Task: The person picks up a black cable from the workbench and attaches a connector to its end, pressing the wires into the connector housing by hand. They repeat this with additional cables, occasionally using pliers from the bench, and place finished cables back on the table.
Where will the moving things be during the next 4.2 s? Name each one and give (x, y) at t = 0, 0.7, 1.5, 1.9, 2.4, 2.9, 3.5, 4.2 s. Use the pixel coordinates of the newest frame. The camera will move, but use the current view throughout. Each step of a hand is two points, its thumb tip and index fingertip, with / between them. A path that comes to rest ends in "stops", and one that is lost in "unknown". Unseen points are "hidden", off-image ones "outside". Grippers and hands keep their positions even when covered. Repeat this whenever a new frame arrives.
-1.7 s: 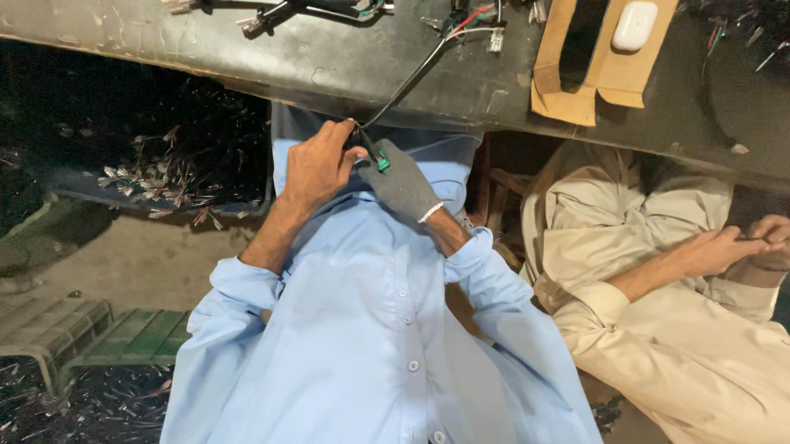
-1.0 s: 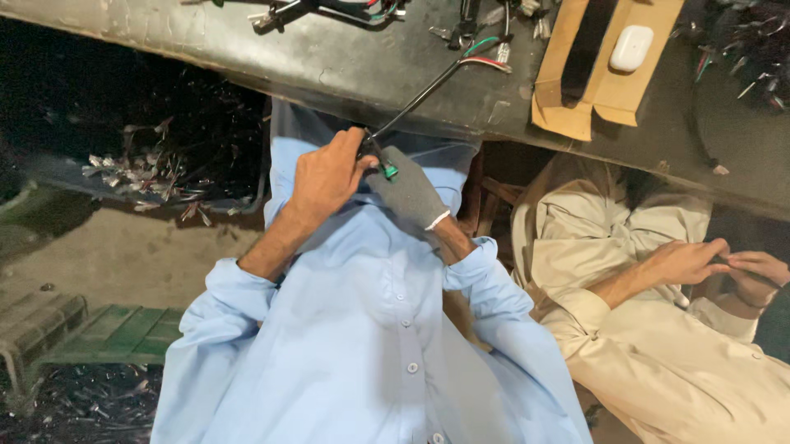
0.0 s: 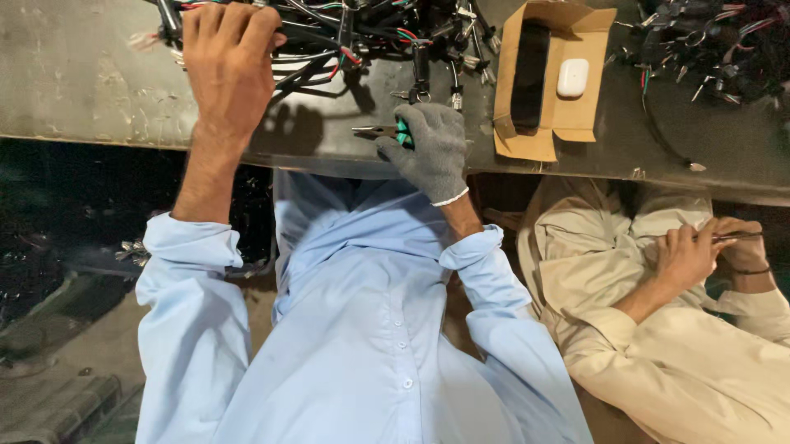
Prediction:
green-handled pliers: (400, 132) (404, 133) (404, 133) (404, 133) (404, 133) (404, 133) (406, 145) (409, 192)
black cable with connector: (290, 30) (357, 201) (404, 151) (428, 185) (427, 188) (420, 177) (357, 107) (413, 148)
left hand: (278, 35)/(277, 27) (334, 196)/(315, 180) (360, 221)/(355, 189) (365, 207)/(359, 196) (365, 207)/(367, 195) (370, 215)/(371, 199) (324, 166)/(317, 148) (366, 220)/(361, 195)
right hand: (383, 142)/(400, 110) (384, 207)/(384, 193) (382, 189)/(371, 183) (372, 208)/(370, 195) (364, 215)/(372, 202) (372, 210)/(375, 204) (385, 174)/(410, 135) (381, 183)/(378, 185)

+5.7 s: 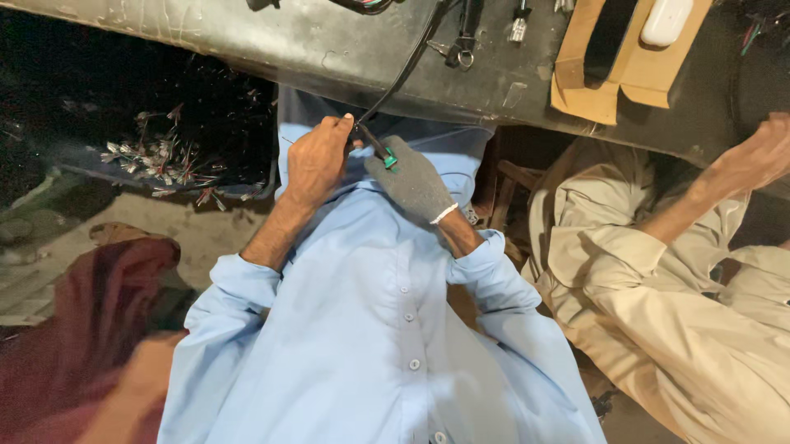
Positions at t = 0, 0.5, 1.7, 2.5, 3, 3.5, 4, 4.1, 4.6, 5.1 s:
green-handled pliers: (386, 155) (387, 147) (400, 161) (444, 60) stops
black cable with connector: (400, 80) (403, 90) (436, 105) hidden hidden hidden hidden hidden hidden hidden
black cable with connector: outside outside outside outside (330, 2) outside (373, 107) (369, 122) (376, 152) (445, 138)
left hand: (356, 139)/(350, 115) (362, 147)/(354, 124) (385, 154)/(368, 126) (318, 12)/outside (318, 15)/outside outside (329, 101)/(324, 77) (336, 120)/(320, 90) (334, 113)/(305, 106) (369, 157)/(366, 136)
right hand: (370, 165)/(381, 153) (374, 153)/(382, 133) (383, 171)/(390, 151) (465, 51)/(513, 18) (561, 5)/outside outside (425, 124)/(428, 116) (413, 145)/(416, 131) (382, 160)/(379, 140) (384, 156)/(382, 142)

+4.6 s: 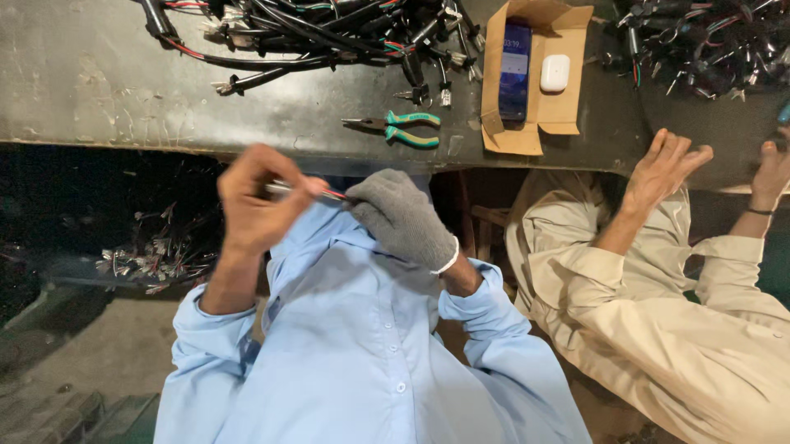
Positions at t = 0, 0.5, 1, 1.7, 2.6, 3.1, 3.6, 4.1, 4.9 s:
green-handled pliers: (393, 127) (393, 127) (393, 127) (393, 127) (398, 186) (379, 207) (376, 221) (369, 217) (377, 212)
black cable with connector: (348, 197) (407, 181) (409, 153) (410, 149) (406, 152) (407, 169) (386, 153) (380, 155) (393, 153)
left hand: (312, 180)/(287, 178) (348, 216)/(343, 199) (357, 207)/(362, 198) (365, 210)/(368, 196) (359, 216)/(348, 194) (359, 223)/(354, 209) (358, 213)/(341, 193) (352, 209)/(338, 186) (356, 205)/(350, 197)
right hand: (358, 212)/(353, 196) (361, 211)/(357, 201) (360, 213)/(364, 202) (378, 203)/(378, 195) (374, 182)/(367, 187) (378, 215)/(371, 194) (367, 229)/(376, 217) (354, 225)/(366, 218) (356, 218)/(363, 203)

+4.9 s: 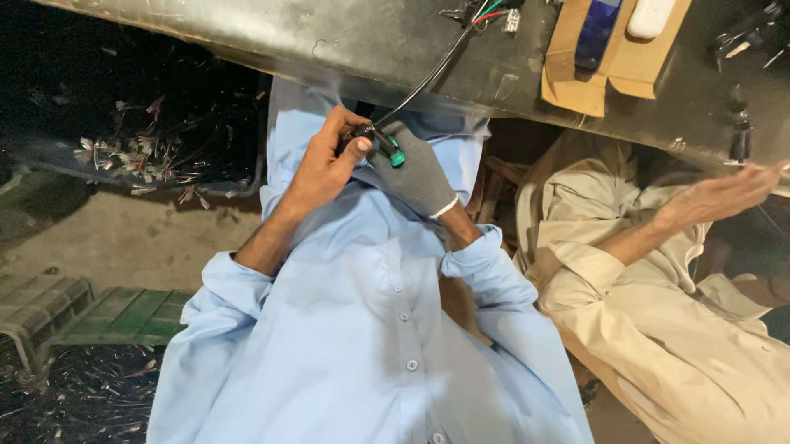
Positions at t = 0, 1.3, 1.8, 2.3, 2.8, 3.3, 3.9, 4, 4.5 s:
green-handled pliers: (393, 152) (422, 52) (438, 48) stops
black cable with connector: hidden hidden hidden (377, 93) (367, 137) (429, 101) (448, 118) (442, 114) (437, 104)
left hand: (371, 140)/(365, 128) outside unknown
right hand: (368, 154)/(379, 137) (398, 59)/(428, 25) (414, 45)/outside (417, 133)/(414, 118) (368, 154)/(370, 128) (380, 141)/(372, 132) (374, 144)/(385, 132) (368, 150)/(377, 138) (372, 146)/(379, 143)

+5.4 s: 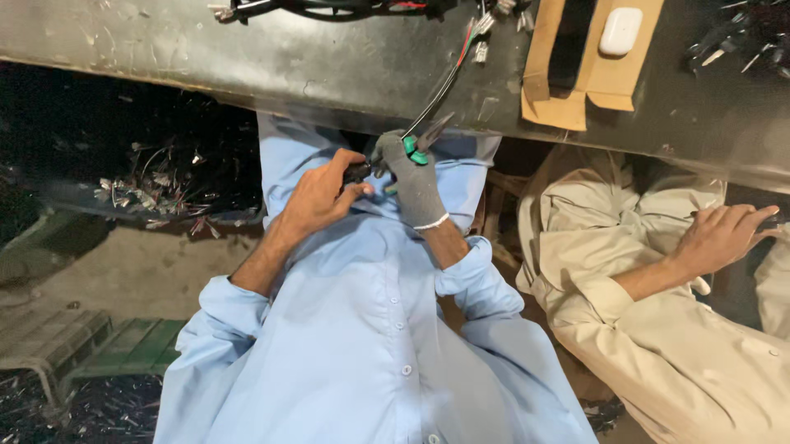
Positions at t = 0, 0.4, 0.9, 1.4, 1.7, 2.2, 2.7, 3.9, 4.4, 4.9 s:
green-handled pliers: (415, 148) (391, 174) (391, 169) (385, 181) (384, 180) (382, 182) (372, 170) (399, 167) (393, 137) (415, 74)
black cable with connector: (431, 104) (415, 112) (410, 116) (395, 104) (396, 105) (401, 104) (408, 103) (413, 105) (261, 161) hidden
left hand: (369, 186)/(357, 157) (365, 181)/(354, 157) (362, 176)/(358, 160) (358, 170)/(345, 150) (357, 171)/(344, 151) (359, 171)/(347, 145) (359, 167)/(344, 136) (379, 170)/(361, 145) (284, 149)/(255, 134) (299, 31)/outside
right hand: (383, 145)/(377, 151) (372, 172)/(374, 164) (380, 177)/(383, 160) (371, 192)/(381, 174) (369, 193)/(379, 174) (366, 189)/(378, 178) (355, 173)/(363, 165) (380, 177)/(388, 155) (375, 142)/(383, 116) (390, 84)/(413, 49)

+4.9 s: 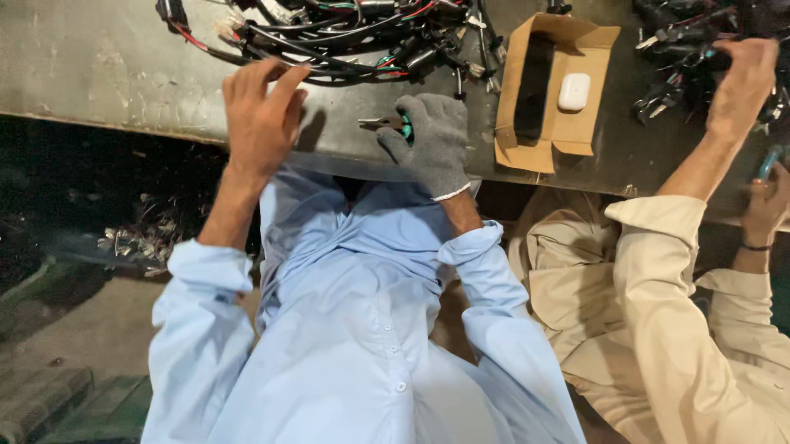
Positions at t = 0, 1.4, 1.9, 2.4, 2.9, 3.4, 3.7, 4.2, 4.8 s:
green-handled pliers: (402, 127) (407, 125) (407, 125) (407, 125) (407, 125) (405, 204) (367, 209) (373, 206) (370, 213)
black cable with connector: hidden (356, 145) (408, 151) (419, 156) (420, 163) (395, 148) (399, 156) (391, 156) (386, 147)
left hand: (303, 93)/(301, 69) (289, 174)/(289, 129) (360, 210)/(363, 201) (378, 206)/(379, 191) (369, 213)/(369, 183) (352, 203)/(338, 172) (351, 208)/(344, 190) (350, 203)/(343, 189) (349, 203)/(337, 179)
right hand: (381, 136)/(400, 107) (377, 196)/(371, 192) (360, 210)/(368, 198) (372, 204)/(377, 199) (369, 200)/(370, 198) (380, 191)/(396, 182) (354, 209)/(358, 191) (359, 214)/(362, 200) (356, 220)/(371, 212)

